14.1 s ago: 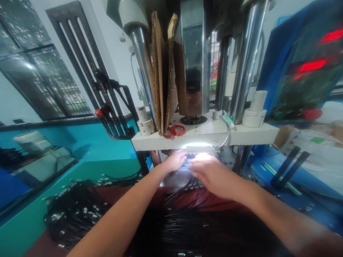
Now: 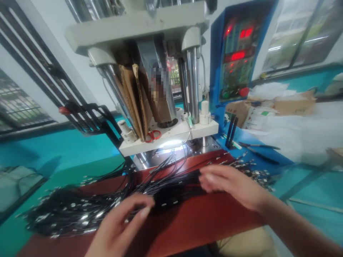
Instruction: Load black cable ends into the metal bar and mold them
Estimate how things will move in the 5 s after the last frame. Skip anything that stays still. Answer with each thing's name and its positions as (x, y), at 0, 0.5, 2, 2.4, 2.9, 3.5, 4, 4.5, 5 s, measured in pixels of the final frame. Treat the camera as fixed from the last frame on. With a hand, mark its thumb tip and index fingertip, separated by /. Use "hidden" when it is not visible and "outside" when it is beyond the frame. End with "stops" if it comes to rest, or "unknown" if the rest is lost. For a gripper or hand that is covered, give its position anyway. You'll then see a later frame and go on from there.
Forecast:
left hand: (147, 219)/(156, 210) (218, 234)/(226, 226) (162, 174)/(169, 176) (162, 195)/(165, 183) (160, 183)/(165, 180) (160, 183)/(165, 180) (163, 182)/(164, 174) (163, 183)/(165, 178) (162, 180)/(163, 177)
right hand: (209, 179)/(202, 176) (176, 158)/(175, 157) (179, 175)/(174, 169) (180, 172)/(178, 173) (179, 175)/(175, 177) (179, 188)/(172, 178) (202, 183)/(190, 179) (209, 187)/(194, 178) (176, 171)/(175, 173)

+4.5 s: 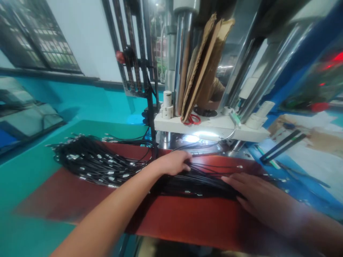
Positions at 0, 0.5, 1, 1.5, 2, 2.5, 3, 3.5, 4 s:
small bunch of black cables with metal plugs: hidden (198, 158) (197, 158) (197, 160) (196, 161) (192, 159) (206, 151) (218, 151) (241, 178)
left hand: (190, 169)/(191, 165) (190, 166)/(190, 163) (189, 163)/(190, 161) (188, 169)/(191, 166) (190, 165)/(192, 165) (187, 161)/(191, 162) (190, 159)/(188, 160) (191, 161)/(189, 161) (238, 185)/(226, 199)
right hand: (241, 193)/(224, 178) (208, 163)/(204, 165) (203, 168)/(200, 169) (205, 165)/(203, 165) (198, 168)/(198, 172) (194, 165)/(194, 157) (234, 160)/(228, 156) (254, 153)/(247, 149) (263, 164)/(250, 155)

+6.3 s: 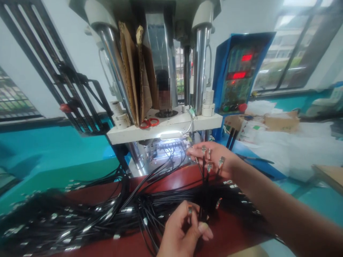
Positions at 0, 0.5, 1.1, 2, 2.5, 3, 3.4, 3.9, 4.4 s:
small bunch of black cables with metal plugs: (205, 191) (201, 189) (192, 186) (192, 187) (188, 191) (187, 188) (190, 187) (201, 189) (202, 187)
single black cable with metal plugs: (219, 171) (211, 166) (223, 172) (240, 165) (212, 161) (205, 172) (212, 175) (207, 171) (209, 169)
left hand: (208, 222)/(196, 229) (203, 210)/(198, 209) (199, 202)/(190, 208) (203, 210)/(204, 207) (204, 214)/(201, 210) (202, 206)/(199, 203) (204, 202)/(201, 196) (197, 195)/(207, 202) (196, 185)/(198, 189)
right hand: (188, 149)/(188, 153) (212, 143)/(206, 144) (217, 151)/(213, 157) (223, 116)/(217, 125) (212, 139)/(208, 141) (205, 179)/(199, 177) (202, 166)/(205, 173) (193, 166)/(192, 168) (195, 164)/(198, 171)

